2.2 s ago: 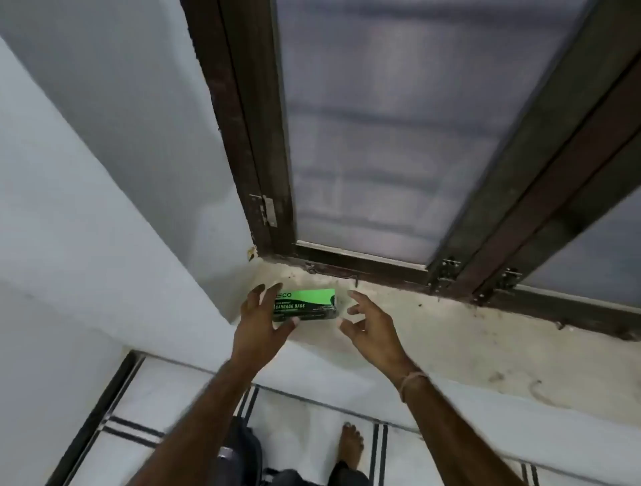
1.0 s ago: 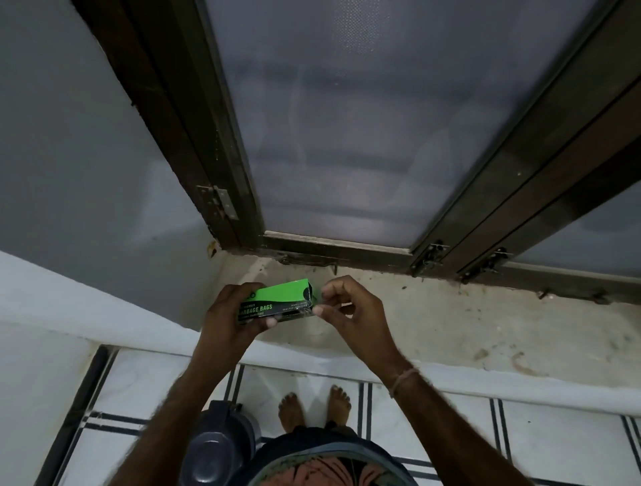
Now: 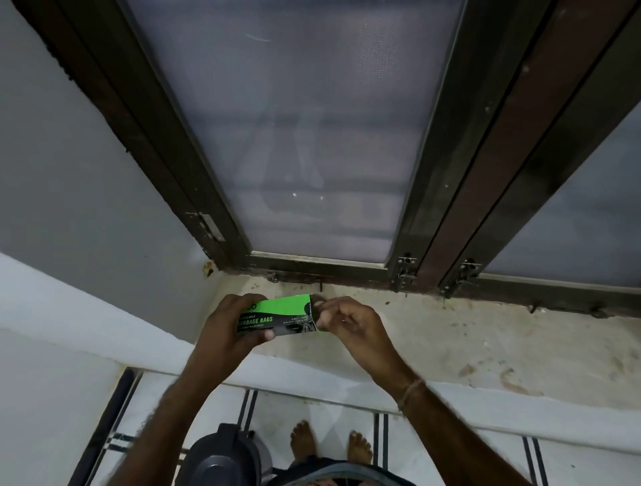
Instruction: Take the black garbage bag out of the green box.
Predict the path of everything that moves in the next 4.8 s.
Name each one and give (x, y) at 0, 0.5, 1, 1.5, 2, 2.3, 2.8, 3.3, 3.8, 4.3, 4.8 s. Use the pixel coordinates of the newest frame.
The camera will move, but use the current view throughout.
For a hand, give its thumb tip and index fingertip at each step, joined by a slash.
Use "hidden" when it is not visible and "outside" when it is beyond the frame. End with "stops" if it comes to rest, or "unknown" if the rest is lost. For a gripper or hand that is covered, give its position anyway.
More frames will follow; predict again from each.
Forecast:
green garbage bag box: (276, 316) (291, 293) (287, 311) (284, 312) (278, 311) stops
roll of black garbage bags: hidden hidden (332, 318) (342, 316) (325, 335) (327, 346) (329, 360) (318, 366) (312, 362) (318, 360) (320, 359)
left hand: (274, 333)/(268, 301) (281, 311)/(285, 274) (280, 330)/(282, 297) (266, 333)/(268, 288) (311, 308)/(321, 301) (315, 316)/(332, 313) (323, 322)/(342, 325) (314, 317)/(329, 322) (310, 318)/(327, 322) (315, 318)/(336, 322) (315, 318)/(338, 321)
right hand: (320, 317)/(319, 318) (331, 298)/(320, 291) (331, 310)/(333, 310) (358, 312)/(350, 301) (330, 312)/(328, 319) (348, 298)/(337, 315) (340, 305)/(332, 310) (357, 303)/(340, 312) (361, 306)/(352, 319) (353, 309)/(344, 316) (346, 312)/(341, 318)

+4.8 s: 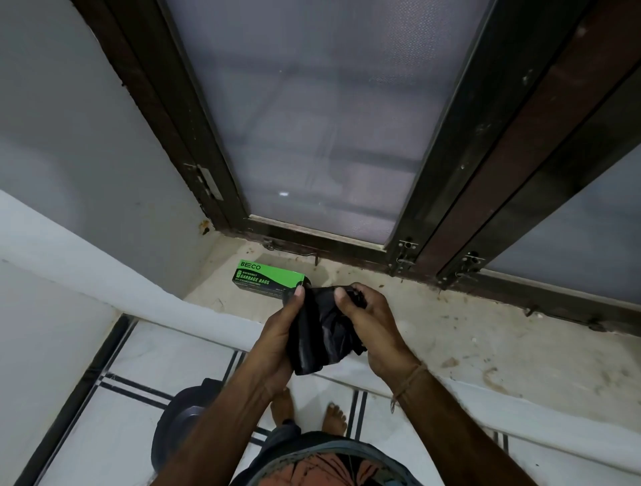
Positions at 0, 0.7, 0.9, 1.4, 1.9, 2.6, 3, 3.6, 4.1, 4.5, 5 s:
roll of black garbage bags: (303, 332) (302, 332) (297, 331) (297, 337) (294, 336) (302, 333) (303, 334) (291, 330) (291, 333) (290, 315) (299, 299)
black garbage bag: (339, 323) (338, 327) (335, 323) (334, 328) (331, 323) (337, 327) (338, 338) (334, 329) (333, 337) (343, 343) (335, 355)
left hand: (304, 290)/(328, 297) (299, 292)/(325, 300) (291, 293)/(320, 298) (287, 293)/(319, 301) (282, 292)/(317, 299) (292, 292)/(325, 301) (293, 295)/(330, 306) (276, 295)/(309, 304) (284, 292)/(309, 314) (271, 284)/(303, 288) (287, 285)/(283, 277)
right hand: (337, 289)/(331, 295) (335, 293)/(333, 307) (345, 292)/(335, 294) (330, 295)/(330, 311) (334, 288)/(320, 296) (334, 300)/(323, 302) (329, 304)/(319, 318) (337, 291)/(335, 302) (323, 294)/(319, 313) (337, 285)/(320, 324) (313, 300)/(307, 293)

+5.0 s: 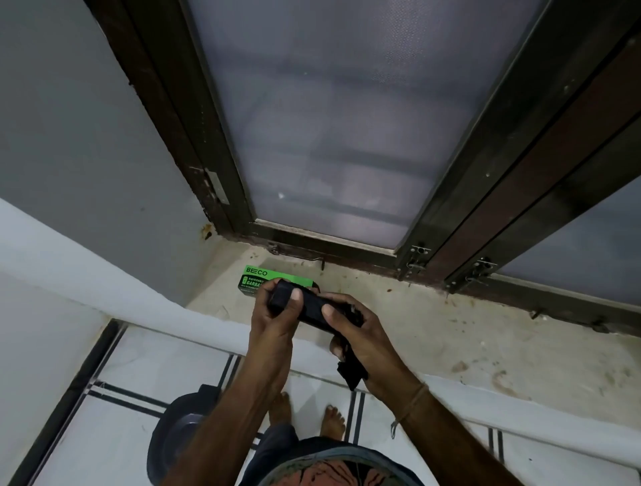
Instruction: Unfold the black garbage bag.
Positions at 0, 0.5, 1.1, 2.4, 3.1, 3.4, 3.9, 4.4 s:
green garbage bag box: (274, 282) (284, 287) (270, 287) (265, 293) (270, 299) (270, 296) (265, 299) (267, 303)
roll of black garbage bags: (311, 307) (347, 290) (334, 310) (311, 292) hidden hidden hidden hidden
black garbage bag: (351, 365) (368, 341) (365, 353) (332, 341) (328, 338) (326, 341) (338, 341) (332, 334)
left hand: (300, 294)/(292, 284) (298, 323)/(296, 282) (287, 311)/(300, 272) (269, 313)/(268, 279) (277, 318)/(275, 284) (277, 315)/(272, 281) (270, 320)/(270, 284) (270, 324)/(274, 287)
right hand: (326, 309)/(319, 301) (361, 292)/(358, 286) (351, 309)/(345, 301) (324, 299)/(329, 284) (309, 305)/(311, 284) (311, 305)/(318, 279) (319, 298)/(315, 280) (304, 305)/(308, 299)

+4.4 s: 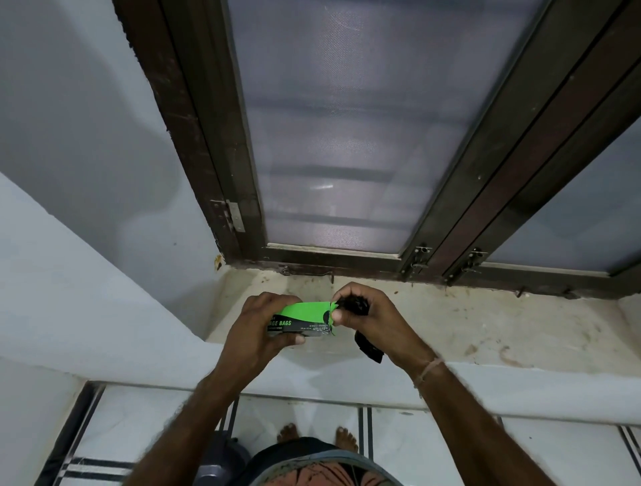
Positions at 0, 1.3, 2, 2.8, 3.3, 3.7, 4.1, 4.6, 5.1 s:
green garbage bag box: (296, 319) (294, 308) (284, 313) stops
black garbage bag: (365, 335) (348, 336) (330, 351) outside outside outside outside hidden hidden
left hand: (304, 337)/(301, 303) (300, 324)/(293, 295) (334, 337)/(332, 329) outside outside unknown
right hand: (333, 314)/(336, 307) (328, 310)/(325, 294) (336, 305)/(310, 313) outside outside outside outside unknown

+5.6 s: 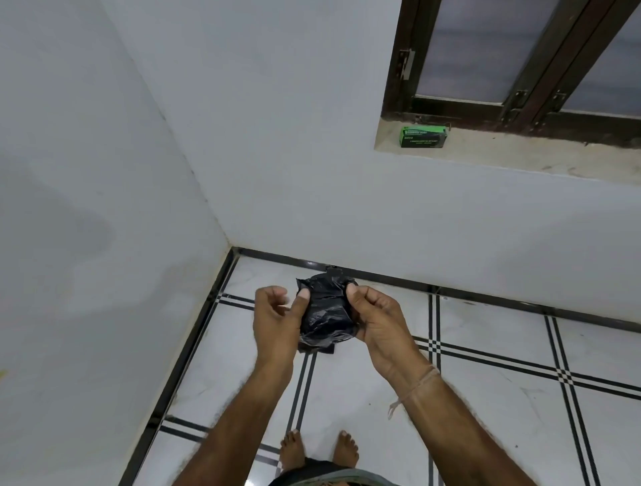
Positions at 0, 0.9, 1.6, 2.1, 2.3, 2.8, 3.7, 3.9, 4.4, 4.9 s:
black garbage bag: (327, 312) (341, 326) (347, 331) (340, 326) (340, 315) (339, 324) (341, 330) (342, 327) (338, 324) (341, 277)
left hand: (300, 289)/(292, 292) (294, 301)/(308, 312) (351, 304)/(354, 315) (335, 296)/(349, 308) (314, 290)/(330, 297) (290, 294)/(314, 302) (301, 311)/(320, 327) (285, 304)/(310, 316) (270, 304)/(282, 297) (307, 245)/(301, 236)
right hand: (347, 287)/(336, 294) (382, 281)/(371, 288) (365, 264)/(356, 278) (353, 294)/(359, 307) (374, 289)/(368, 300) (380, 286)/(361, 298) (387, 296)/(377, 287) (395, 301)/(388, 294) (405, 300)/(395, 301) (375, 240)/(376, 235)

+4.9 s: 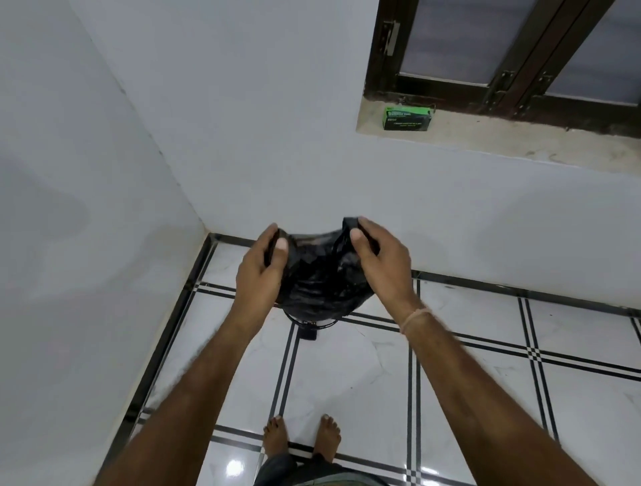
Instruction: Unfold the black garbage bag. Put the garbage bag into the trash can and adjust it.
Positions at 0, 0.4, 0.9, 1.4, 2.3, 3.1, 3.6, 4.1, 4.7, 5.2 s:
black garbage bag: (319, 273) (322, 264) (290, 264) (265, 237) (284, 271) (309, 279) (314, 277) (313, 285) stops
left hand: (282, 239)/(277, 227) (269, 248)/(277, 237) (247, 237)/(251, 240) (220, 217)/(229, 213) (257, 253)/(266, 257) (282, 272)/(283, 268) (287, 267)/(290, 273) (280, 290)/(284, 294) (284, 301)/(290, 304) (286, 301)/(291, 305)
right hand: (356, 232)/(356, 227) (357, 233)/(360, 220) (334, 229)/(322, 237) (311, 208)/(300, 215) (310, 250)/(304, 257) (332, 274)/(338, 271) (345, 266)/(342, 281) (343, 287)/(341, 291) (341, 301)/(339, 305) (330, 298)/(338, 301)

